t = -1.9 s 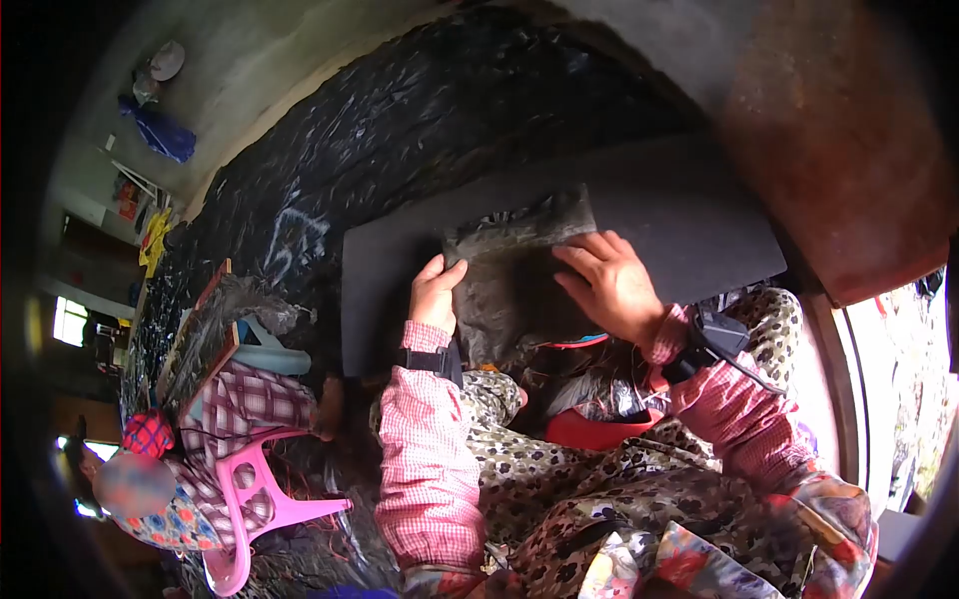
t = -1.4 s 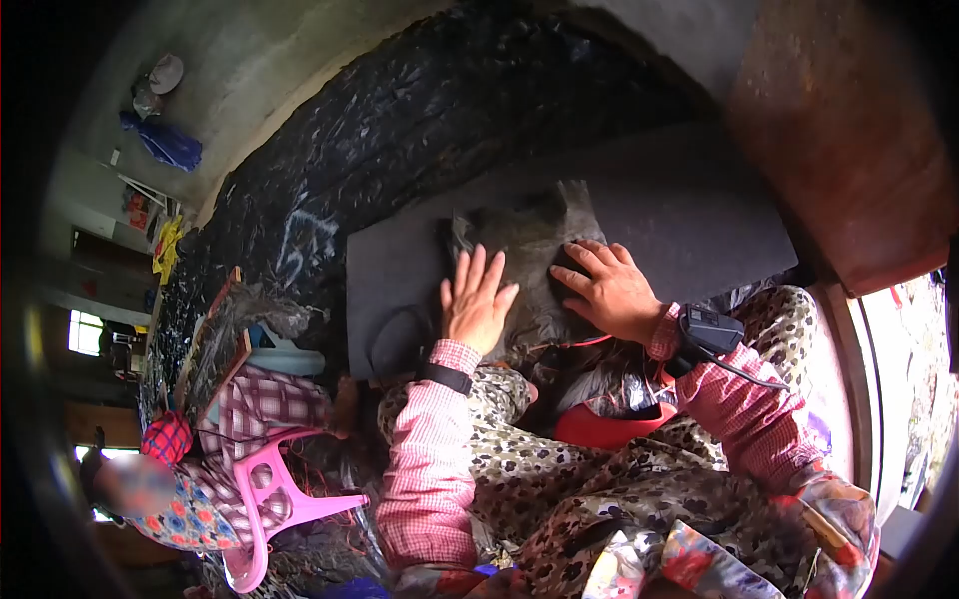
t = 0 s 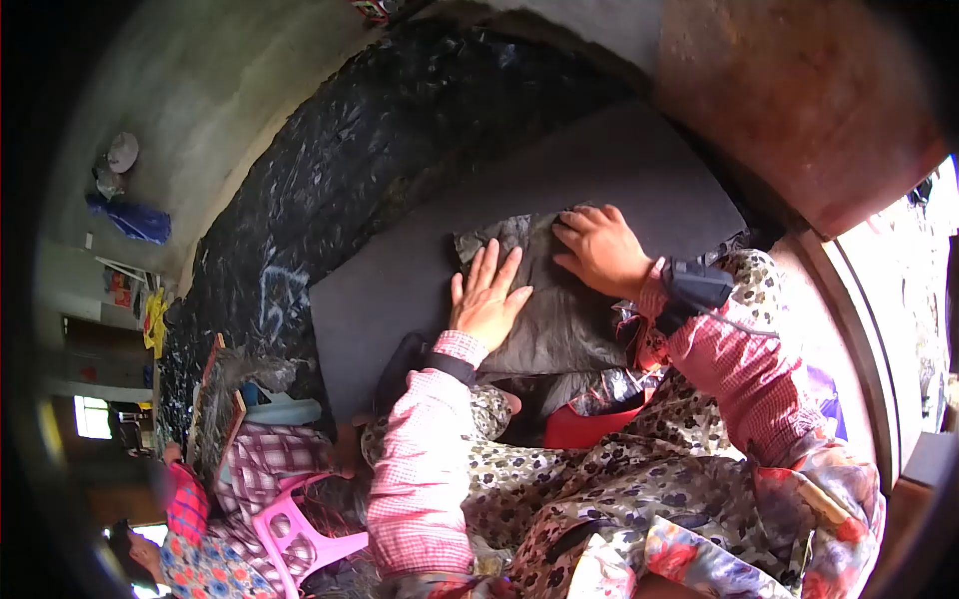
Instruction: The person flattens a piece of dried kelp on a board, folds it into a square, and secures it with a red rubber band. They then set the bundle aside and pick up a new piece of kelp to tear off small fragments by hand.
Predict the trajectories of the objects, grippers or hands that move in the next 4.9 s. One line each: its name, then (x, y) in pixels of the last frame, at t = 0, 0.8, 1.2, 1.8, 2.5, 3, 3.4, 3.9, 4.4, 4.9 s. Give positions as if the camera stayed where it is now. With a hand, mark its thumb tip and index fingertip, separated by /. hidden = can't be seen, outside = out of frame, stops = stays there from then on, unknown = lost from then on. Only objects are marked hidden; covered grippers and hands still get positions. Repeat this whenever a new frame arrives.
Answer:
folded dark green kelp stack: (541, 291) (529, 258) stops
left hand: (522, 292)/(511, 253) (509, 338)/(509, 323) (538, 336)/(533, 311) (541, 341)/(543, 336) (534, 330)/(533, 313) (545, 346)/(558, 315) (533, 338)/(537, 319) (536, 350)/(541, 326) (525, 333)/(530, 319) (534, 346)/(535, 326)
right hand: (561, 251)/(562, 228) (529, 259)/(517, 232) (535, 262)/(535, 250) (536, 260)/(534, 247) (578, 283)/(573, 268) (530, 251)/(520, 211) (630, 240)/(629, 229) (601, 341)/(584, 315) (592, 302)/(579, 281) (523, 239)/(521, 200)

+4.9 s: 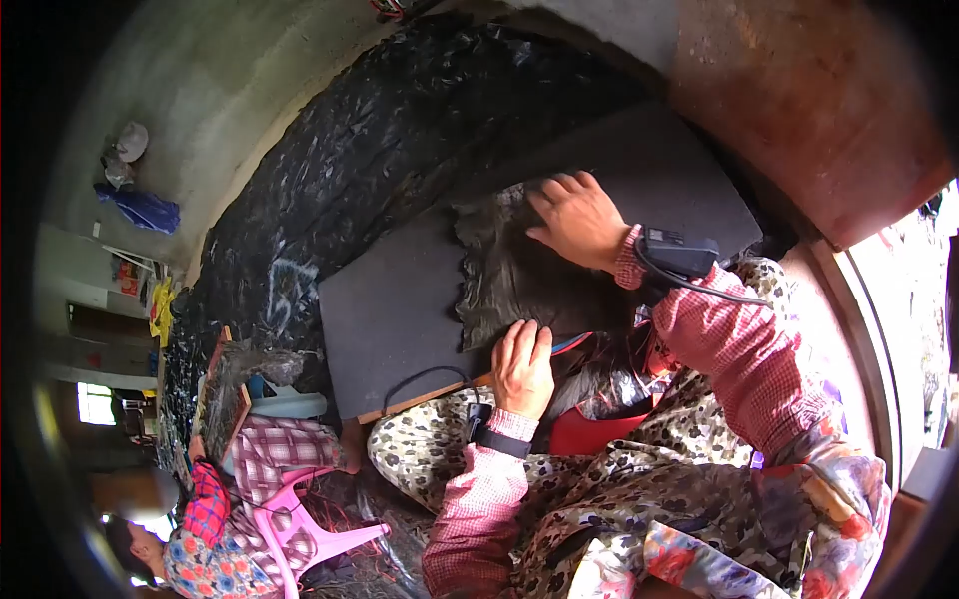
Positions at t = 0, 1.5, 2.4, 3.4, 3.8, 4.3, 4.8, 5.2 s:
red tie string: hidden hidden hidden (594, 397) (544, 382) (526, 404) (506, 374) (496, 346)
left hand: (543, 352)/(545, 332) (526, 470)/(527, 456) (569, 433)/(564, 428) (557, 426)/(559, 414) (548, 407)/(556, 398) (451, 417)/(459, 404) (410, 395)/(414, 385) (406, 352)/(397, 349)
right hand: (536, 243)/(535, 204) (676, 283)/(674, 287) (633, 356)/(635, 353) (619, 388)/(597, 401) (596, 409)/(579, 410) (588, 392)/(582, 408) (598, 355)/(599, 368) (595, 342)/(599, 357)

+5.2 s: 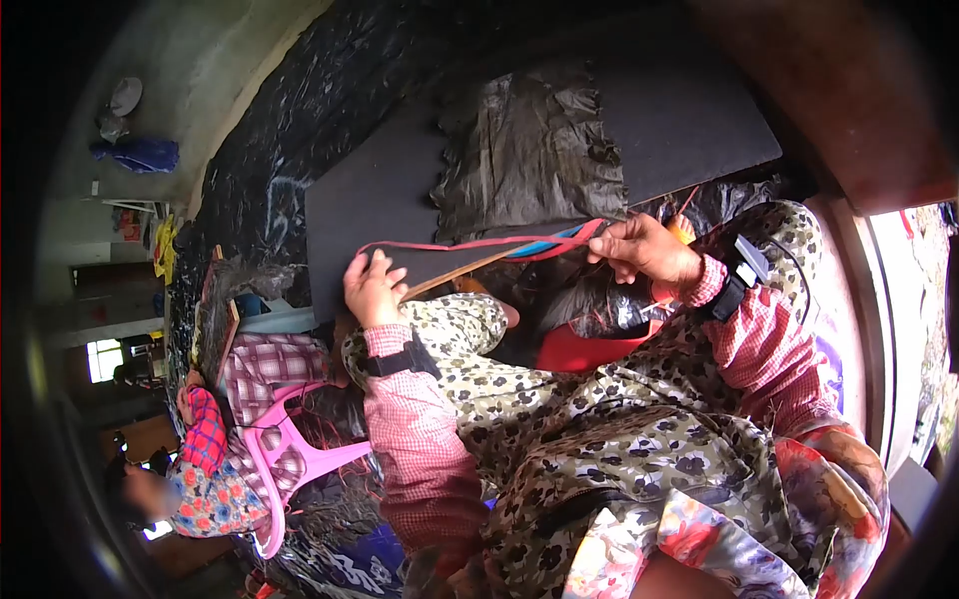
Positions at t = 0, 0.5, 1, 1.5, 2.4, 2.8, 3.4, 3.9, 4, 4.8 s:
folded dark green kelp stack: (529, 159) (529, 159) (529, 159) (534, 135) (529, 156) (535, 166) stops
red tie string: (477, 244) (524, 249) (538, 242) (521, 227) (420, 221) (646, 143) (439, 186) (433, 175) (432, 173) (423, 173)
left hand: (378, 252)/(370, 250) (512, 220)/(513, 205) (524, 232)/(528, 210) (506, 198)/(506, 192) (509, 246)/(504, 231) (426, 231)/(425, 215) (410, 184)/(410, 184) (404, 170)/(406, 167) (400, 169)/(402, 165) (406, 148)/(409, 140)
right hand: (592, 245)/(597, 266) (586, 252)/(591, 273) (587, 244)/(587, 265) (583, 237)/(583, 255) (648, 152)/(632, 122) (542, 240)/(520, 213) (556, 241)/(540, 222) (666, 140)/(664, 128) (667, 135)/(668, 127) (569, 61)/(563, 56)

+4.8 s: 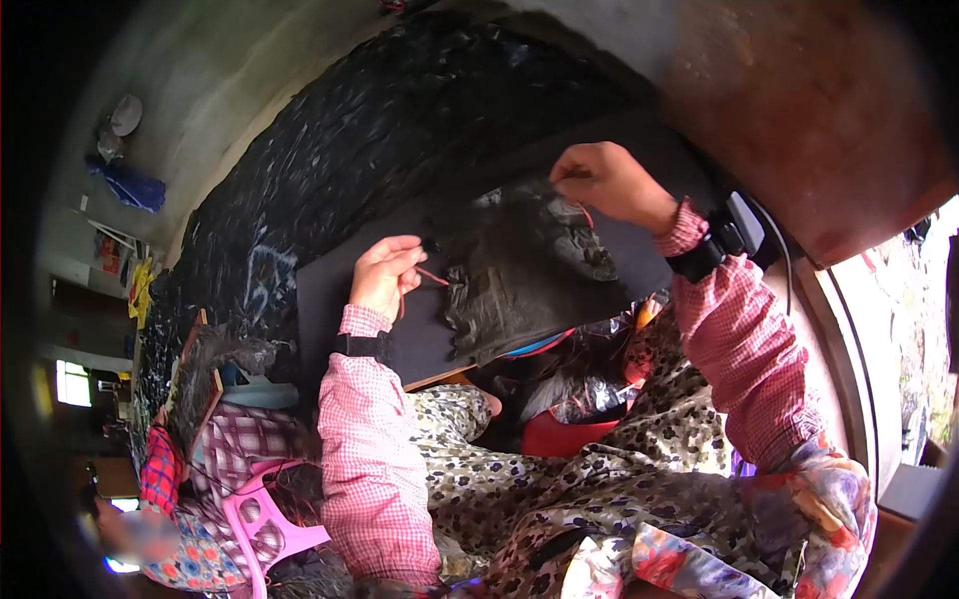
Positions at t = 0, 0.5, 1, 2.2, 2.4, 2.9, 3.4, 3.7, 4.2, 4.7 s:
red tie string: (435, 277) (487, 222) (541, 169) (452, 264) (452, 225) (453, 257) (461, 255) (456, 239) (457, 248) (453, 247)
left hand: (417, 251)/(417, 243) (502, 242)/(500, 239) (438, 242)/(440, 233) (443, 233)/(449, 220) (437, 251)/(431, 238) (459, 264)/(460, 253) (453, 265)/(458, 258) (438, 251)/(449, 247) (450, 258)/(449, 260) (437, 249)/(447, 249)
right hand: (565, 186)/(559, 179) (472, 227)/(471, 216) (553, 191)/(550, 194) (445, 261)/(447, 265) (445, 250)/(449, 256) (447, 251)/(443, 253) (455, 252)/(456, 243) (451, 250)/(457, 239) (455, 250)/(455, 241) (452, 255)/(452, 249)

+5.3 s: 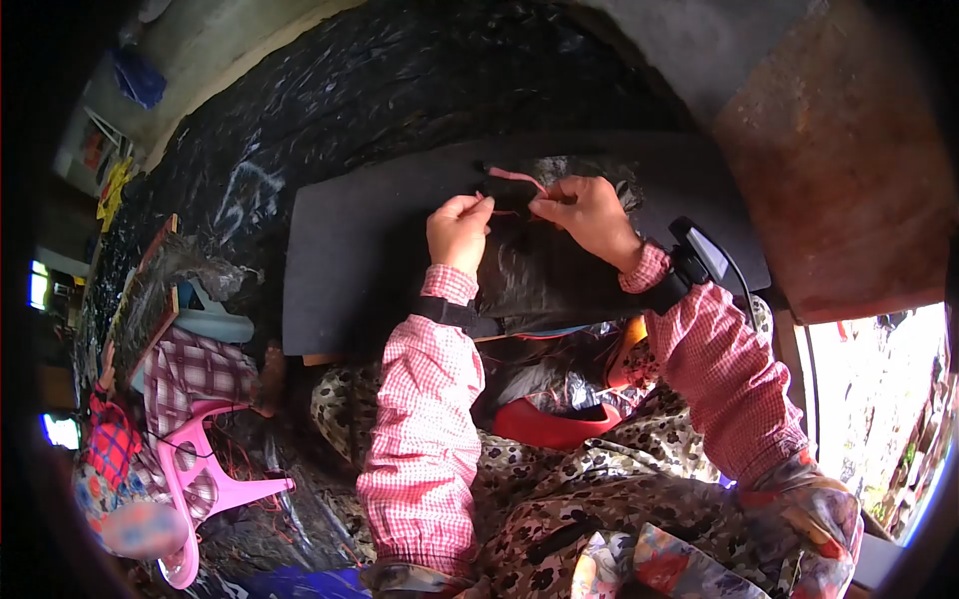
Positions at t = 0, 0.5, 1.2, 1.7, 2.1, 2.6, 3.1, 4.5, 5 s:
red tie string: (524, 186) (505, 196) (515, 212) (520, 213) (522, 220) (550, 225) stops
left hand: (490, 201)/(486, 205) (505, 195)/(501, 194) (518, 226)/(524, 222) (516, 220)/(524, 208) (502, 223)/(501, 215) (540, 284)/(535, 246) (523, 243)/(516, 244) (556, 217)/(536, 176) (595, 311)/(597, 268)
right hand: (537, 206)/(544, 207) (514, 220)/(512, 222) (525, 214)/(519, 212) (530, 212)/(535, 205) (548, 217)/(549, 204) (642, 257)/(636, 243) (629, 213)/(638, 212) (636, 217)/(635, 196) (663, 237)/(662, 216)

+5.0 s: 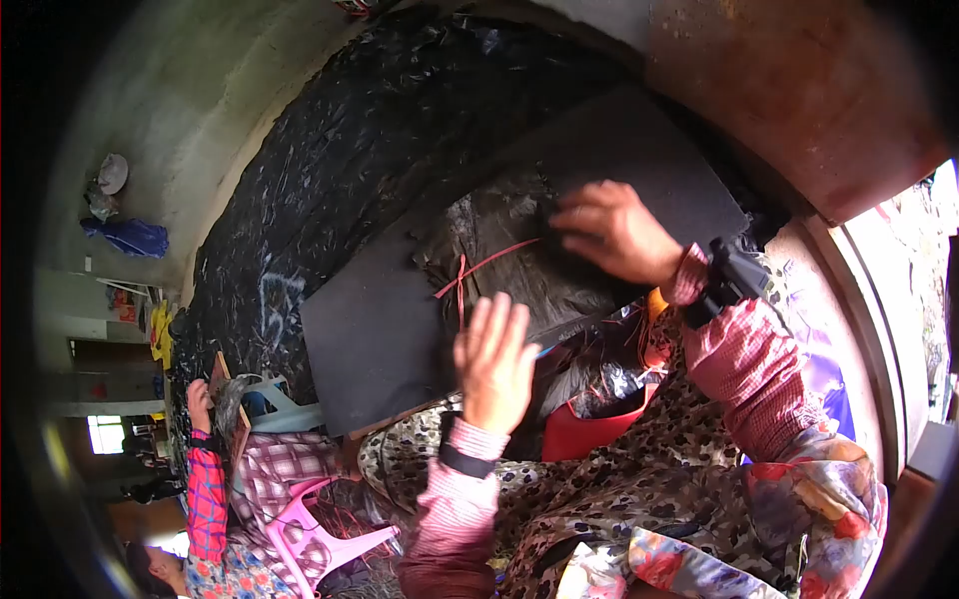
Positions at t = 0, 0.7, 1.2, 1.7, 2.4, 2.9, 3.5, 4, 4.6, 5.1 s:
left hand: (528, 345)/(513, 305) (559, 352)/(550, 318) (513, 360)/(485, 330) (466, 367)/(461, 351) (444, 326)/(439, 320) (432, 295)/(429, 283) (423, 294)/(423, 272) (494, 320)/(484, 291) (515, 331)/(505, 300) (440, 377)/(429, 363)
right hand: (575, 240)/(564, 219) (552, 233)/(550, 224) (549, 218)/(539, 188) (564, 317)/(553, 302) (563, 326)/(557, 314) (560, 326)/(555, 312) (561, 325)/(555, 313) (558, 276)/(559, 260) (547, 212)/(552, 199) (589, 251)/(585, 234)

